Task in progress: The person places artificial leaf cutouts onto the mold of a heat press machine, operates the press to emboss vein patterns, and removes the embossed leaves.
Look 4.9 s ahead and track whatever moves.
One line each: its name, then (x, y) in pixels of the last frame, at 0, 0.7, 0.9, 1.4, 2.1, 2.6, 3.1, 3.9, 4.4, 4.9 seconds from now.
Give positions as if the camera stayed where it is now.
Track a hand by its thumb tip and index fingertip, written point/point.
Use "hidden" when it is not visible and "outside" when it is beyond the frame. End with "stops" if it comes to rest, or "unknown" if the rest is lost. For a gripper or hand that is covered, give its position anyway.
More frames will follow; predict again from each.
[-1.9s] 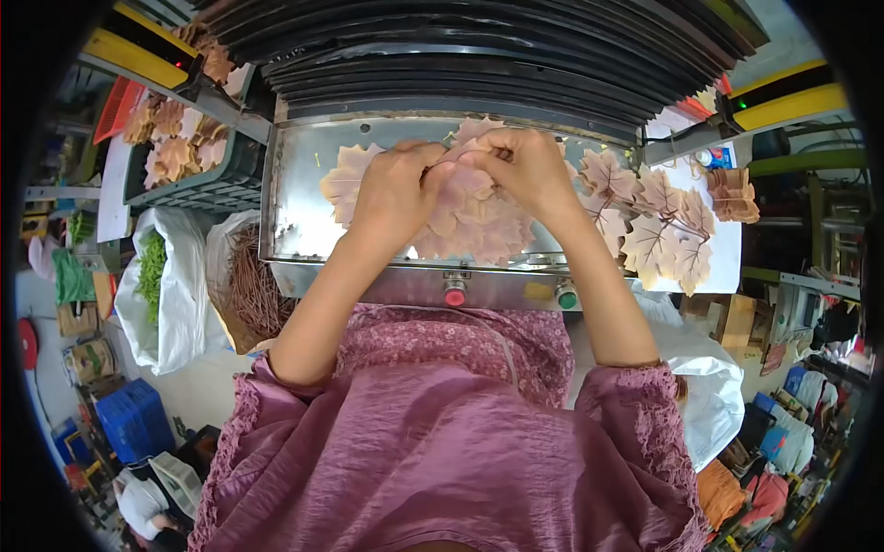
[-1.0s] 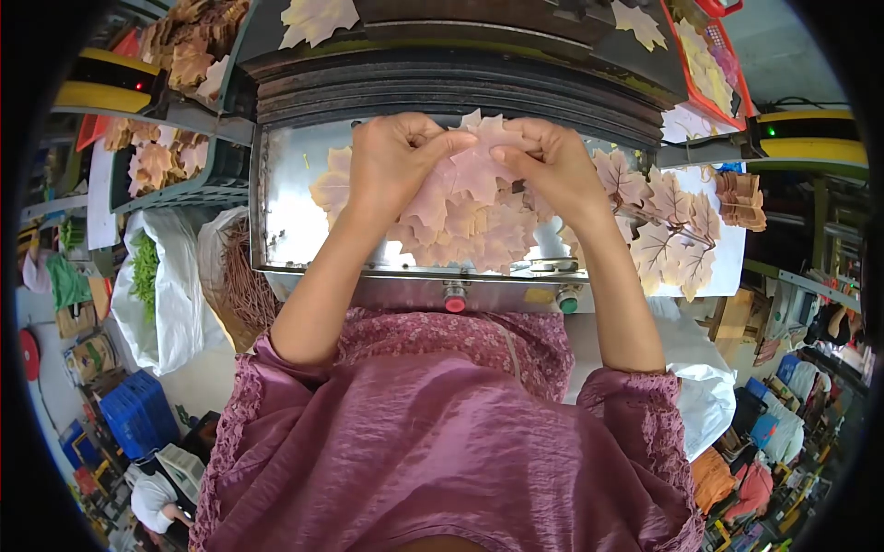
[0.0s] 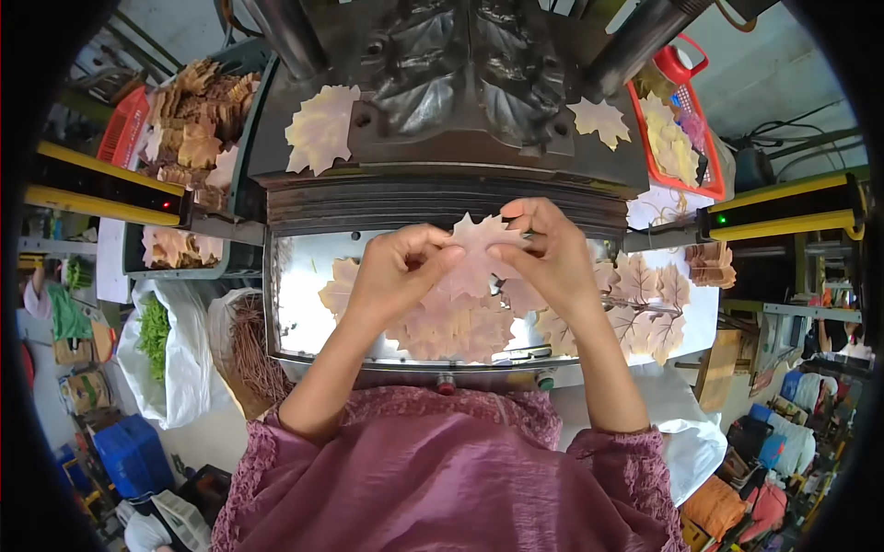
large pink leaf cutout: (463, 269) (517, 92) (513, 86) (521, 102) (506, 94) stops
medium pink leaf cutout: (486, 246) (507, 25) (497, 29) stops
small pink leaf cutout: hidden (531, 19) (528, 10) (500, 16) outside stops
small pale leaf cutout: hidden hidden hidden hidden hidden (335, 122) (335, 123) (435, 9) stops
medium pale leaf cutout: hidden hidden hidden hidden hidden hidden hidden (337, 120) (321, 66) (366, 80)
large pale leaf cutout: hidden hidden hidden hidden hidden hidden hidden hidden (304, 98) (353, 98)
left hand: (450, 252)/(454, 251) (487, 59)/(485, 35) (448, 65)/(424, 36) (519, 89)/(511, 66) (398, 130)/(395, 97) (307, 131)/(301, 115) (308, 105)/(304, 103) (307, 121)/(299, 107) (291, 57)/(299, 55) (340, 64)/(343, 65)
right hand: (497, 250)/(499, 215) (537, 17)/outside outside outside (538, 63)/(533, 14) (517, 134)/(524, 76) (464, 97)/(472, 49) (435, 18)/(461, 21) outside (450, 13)/(467, 17)

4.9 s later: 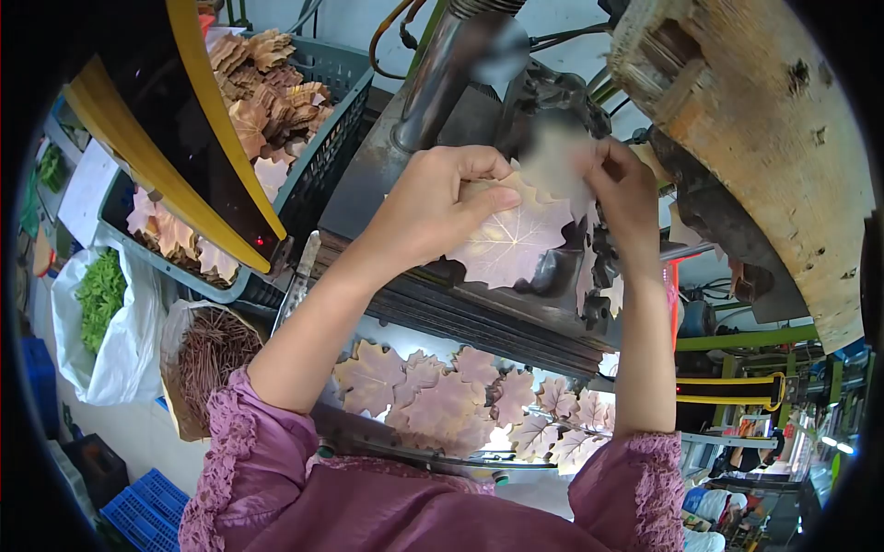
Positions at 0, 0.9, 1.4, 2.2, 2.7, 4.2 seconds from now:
small pale leaf cutout: (555, 159) (552, 123) stops
medium pale leaf cutout: (511, 228) (539, 185) (546, 174) (535, 171) stops
large pale leaf cutout: (497, 241) (518, 219) (498, 200) (529, 240) (541, 247) (544, 254)
left hand: (501, 202)/(500, 202) (513, 184)/(516, 188) (491, 167)/(492, 175) (435, 204)/(433, 172) (514, 281)/(520, 250) (481, 493)/(487, 413)
right hand: (569, 180)/(574, 186) (566, 155)/(565, 161) (539, 153)/(552, 162) (563, 216)/(572, 194) (572, 178)/(572, 142) (543, 470)/(529, 462)

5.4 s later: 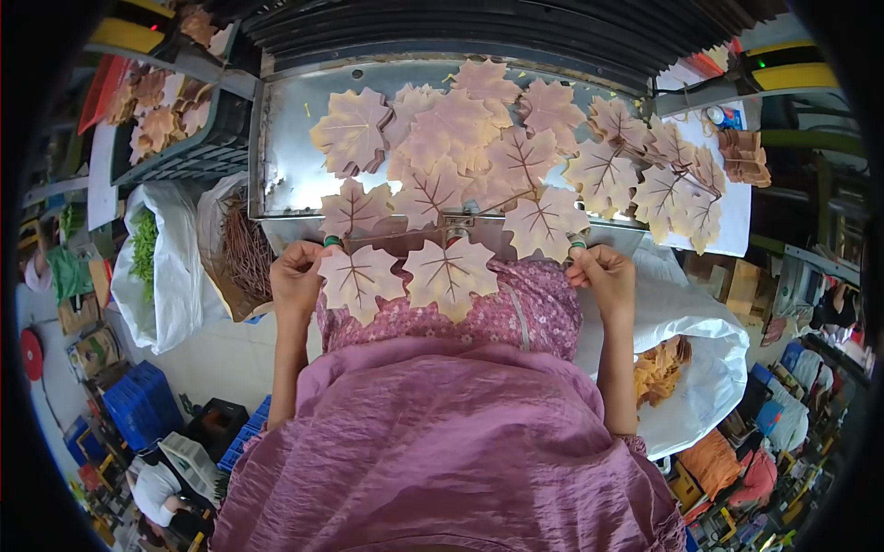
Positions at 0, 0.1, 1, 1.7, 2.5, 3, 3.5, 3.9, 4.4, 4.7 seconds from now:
veined maple leaf sprig: (445, 228) (445, 228) (676, 179) (648, 173) (623, 120) stops
large pink leaf cutout: hidden hidden hidden hidden (447, 125) (447, 131) (396, 149) outside outside outside
medium pink leaf cutout: hidden hidden hidden hidden (519, 136) (475, 107) (579, 148) outside outside outside
small pink leaf cutout: hidden hidden hidden hidden hidden hidden (609, 128) outside outside outside
left hand: (321, 255)/(317, 258) (297, 254)/(293, 254) (651, 152)/(646, 141) (392, 159)/(391, 149) (415, 119)/(414, 109) (431, 109)/(424, 108) (369, 134)/(372, 122) outside outside outside
right hand: (576, 251)/(576, 264) (578, 256)/(581, 267) (733, 214)/(741, 195) (703, 200)/(708, 168) (508, 151)/(517, 148) (479, 111)/(486, 94) (595, 151)/(599, 122) outside unknown

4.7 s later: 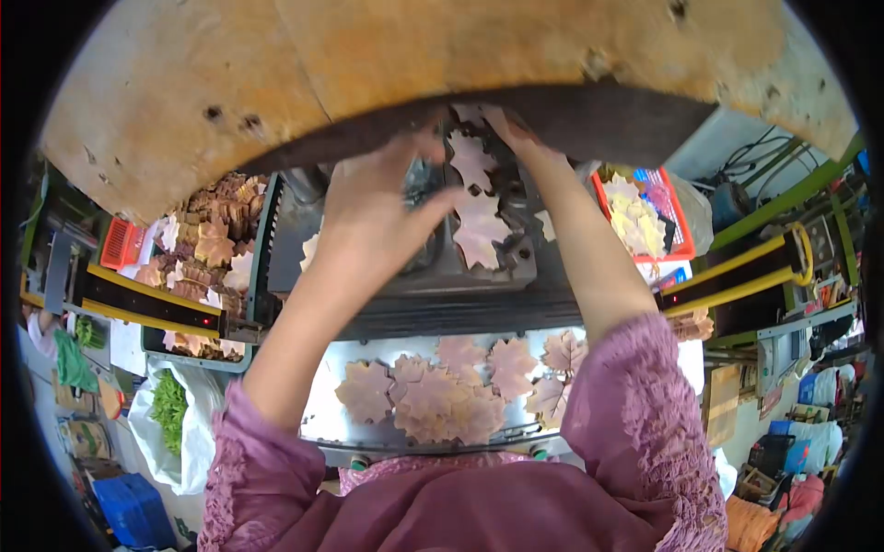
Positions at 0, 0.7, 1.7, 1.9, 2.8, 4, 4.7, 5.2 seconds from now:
small pale leaf cutout: hidden (335, 232) (335, 234) (342, 241) (424, 108) (378, 119) stops
medium pale leaf cutout: hidden hidden hidden hidden (339, 254) (402, 160) (387, 161) (387, 161)
large pale leaf cutout: hidden hidden hidden hidden hidden (298, 261) (367, 241) (367, 235)
left hand: (447, 197)/(428, 173) (379, 283)/(377, 270) (323, 235)/(298, 206) (332, 245)/(302, 211) (325, 252)/(316, 238) (337, 209)/(341, 209) (329, 231)/(324, 217) (327, 180)/(354, 177)
right hand: (513, 102)/(519, 71) (500, 145)/(507, 107) (482, 197)/(480, 162) (486, 242)/(490, 210) (460, 120)/(469, 110) (399, 132)/(416, 130) (422, 191)/(435, 185) (441, 148)/(448, 134)

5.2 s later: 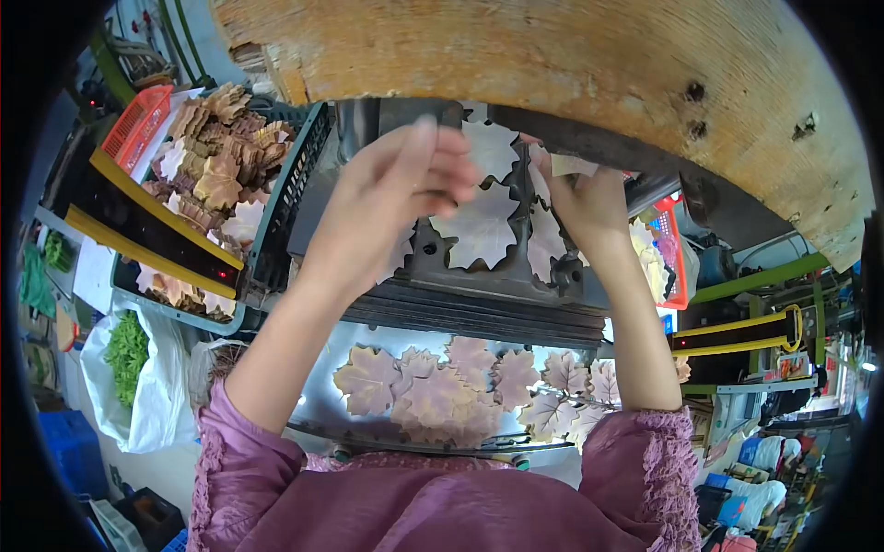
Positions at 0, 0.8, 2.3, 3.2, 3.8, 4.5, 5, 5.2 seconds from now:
veined maple leaf sprig: hidden (524, 263) (594, 416) stops
large pink leaf cutout: hidden hidden hidden hidden (438, 390) (450, 436) (458, 449) (453, 448)
medium pink leaf cutout: hidden hidden hidden hidden hidden (475, 432) (492, 414) (499, 411)
left hand: (458, 153)/(473, 159) (482, 142)/(558, 147) (359, 464)/(350, 457) (493, 422)/(494, 411) (428, 396)/(426, 392) (446, 443)/(445, 445) (470, 440)/(470, 439) (462, 438)/(466, 432)
right hand: (536, 157)/(541, 145) (587, 307)/(570, 301) (522, 484)/(530, 472) (631, 445)/(649, 426) (489, 445)/(497, 428) (484, 450)/(485, 437) (511, 433)/(522, 407) (520, 425)/(535, 393)

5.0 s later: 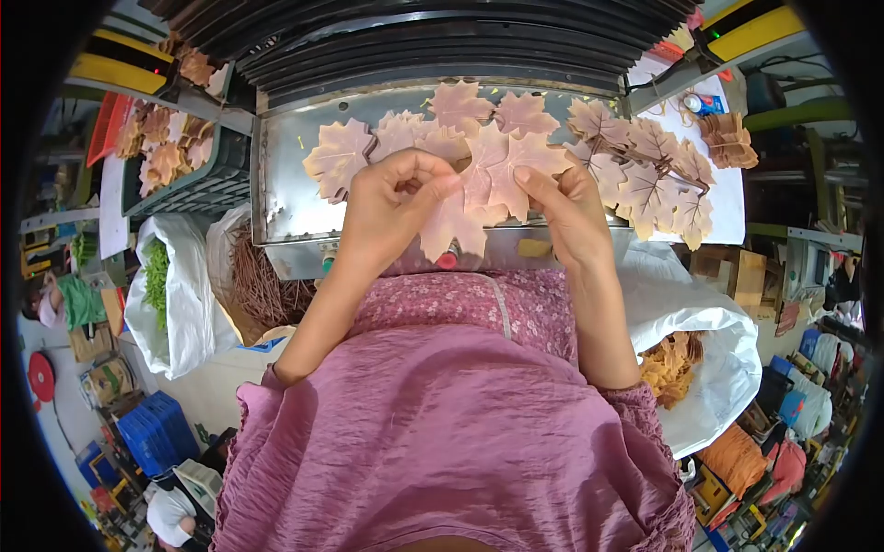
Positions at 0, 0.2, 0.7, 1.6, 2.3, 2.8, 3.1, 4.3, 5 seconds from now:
large pink leaf cutout: (456, 218) (450, 219) (440, 141) outside stops
medium pink leaf cutout: (497, 168) (501, 156) (518, 92) outside stops
small pink leaf cutout: (536, 159) (541, 144) (548, 84) outside outside outside stops
small pale leaf cutout: hidden hidden hidden hidden (311, 5) outside outside outside outside
left hand: (456, 186)/(458, 186) (446, 186)/(453, 180) (408, 111)/(410, 110) outside (284, 10)/(280, 1) outside outside outside (301, 7)/outside
right hand: (523, 182)/(534, 150) (527, 160)/(541, 119) (556, 89)/(550, 80) outside outside outside outside outside outside

